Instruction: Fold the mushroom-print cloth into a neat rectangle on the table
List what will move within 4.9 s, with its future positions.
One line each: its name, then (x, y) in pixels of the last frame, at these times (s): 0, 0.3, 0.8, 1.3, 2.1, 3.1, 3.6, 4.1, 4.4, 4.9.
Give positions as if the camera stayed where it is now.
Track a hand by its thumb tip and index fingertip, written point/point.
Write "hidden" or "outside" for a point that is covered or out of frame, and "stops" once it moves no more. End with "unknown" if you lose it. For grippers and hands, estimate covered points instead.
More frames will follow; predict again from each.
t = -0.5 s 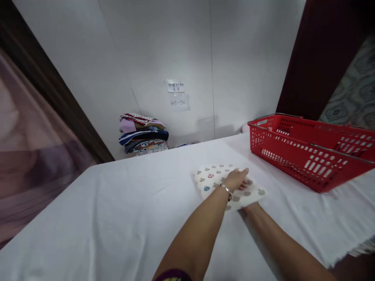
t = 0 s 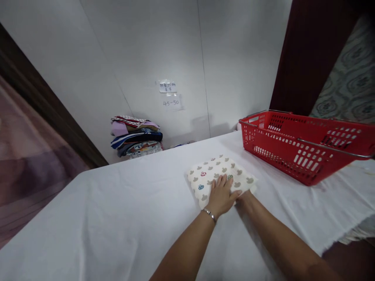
white mushroom-print cloth: (220, 179) (220, 182) (217, 183) (218, 185) (206, 195) (204, 192) stops
left hand: (239, 195)/(233, 181) (242, 201)/(235, 186) (217, 212)/(220, 195) (210, 214)/(213, 198) (177, 206)/(181, 194) (220, 208)/(220, 207) (216, 206)/(217, 208) (229, 218)/(223, 207) (228, 218)/(223, 207) (223, 227)/(226, 208)

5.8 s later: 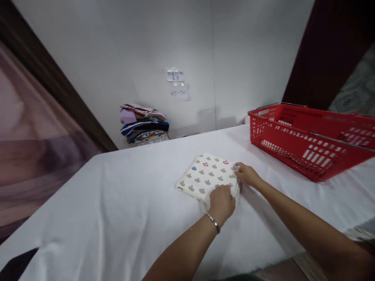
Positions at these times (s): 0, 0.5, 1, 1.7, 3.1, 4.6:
white mushroom-print cloth: (209, 178) (213, 184) (212, 178) (211, 183) (192, 178) (190, 181)
left hand: (230, 197)/(230, 194) (196, 196)/(197, 184) (179, 184)/(183, 177) (204, 185)/(199, 174) (178, 171)/(178, 167) (173, 200)/(176, 193)
right hand: (235, 173)/(233, 166) (231, 177)/(227, 170) (221, 207)/(211, 196) (199, 175)/(195, 166) unknown

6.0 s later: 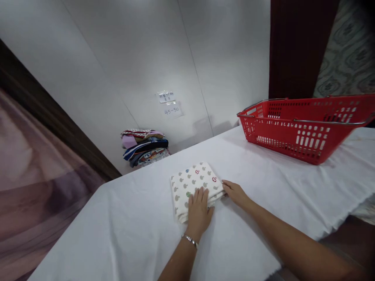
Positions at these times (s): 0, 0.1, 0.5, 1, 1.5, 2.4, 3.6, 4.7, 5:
white mushroom-print cloth: (196, 190) (196, 189) (196, 188) (194, 190) (182, 197) (181, 193) (204, 191) (199, 196) (198, 196)
left hand: (209, 206)/(209, 190) (210, 204)/(212, 188) (207, 201)/(213, 183) (201, 198)/(210, 184) (175, 225)/(186, 208) (188, 220)/(193, 202) (171, 203)/(174, 200) (167, 202)/(169, 198) (166, 200)/(167, 196)
right hand: (223, 186)/(219, 184) (222, 188)/(217, 184) (222, 189)/(215, 182) (222, 189)/(217, 184) (221, 194)/(217, 191) (209, 178)/(204, 176) (175, 205)/(176, 197) (177, 206)/(173, 201) (176, 207)/(173, 201)

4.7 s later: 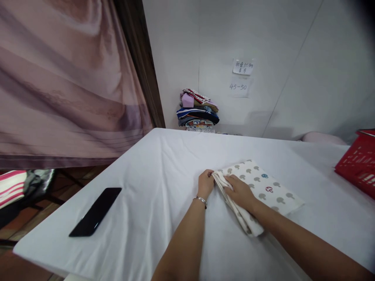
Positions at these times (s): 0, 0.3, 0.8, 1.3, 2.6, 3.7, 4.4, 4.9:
white mushroom-print cloth: (257, 194) (256, 193) (257, 195) (256, 195) (252, 148) (232, 180) (232, 182) (233, 184)
left hand: (214, 176)/(216, 173) (214, 173)/(215, 170) (217, 173)/(214, 168) (220, 175)/(215, 169) (222, 141)/(224, 119) (216, 198)/(221, 195) (200, 184)/(202, 181) (205, 178)/(205, 181)
right hand: (227, 187)/(223, 179) (227, 187)/(222, 179) (227, 207)/(218, 188) (231, 201)/(222, 190) (278, 136)/(266, 130) (261, 198)/(252, 192) (229, 191)/(221, 183) (217, 208)/(208, 197)

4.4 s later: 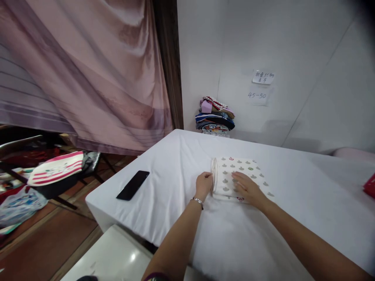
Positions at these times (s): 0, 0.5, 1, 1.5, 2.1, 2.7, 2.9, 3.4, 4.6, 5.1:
right hand: (236, 186)/(230, 179) (224, 199)/(218, 189) (221, 174)/(221, 167) (223, 172)/(221, 170) (220, 173)/(220, 177) (219, 171)/(222, 176) (217, 172)/(220, 176) (221, 173)/(222, 176) stops

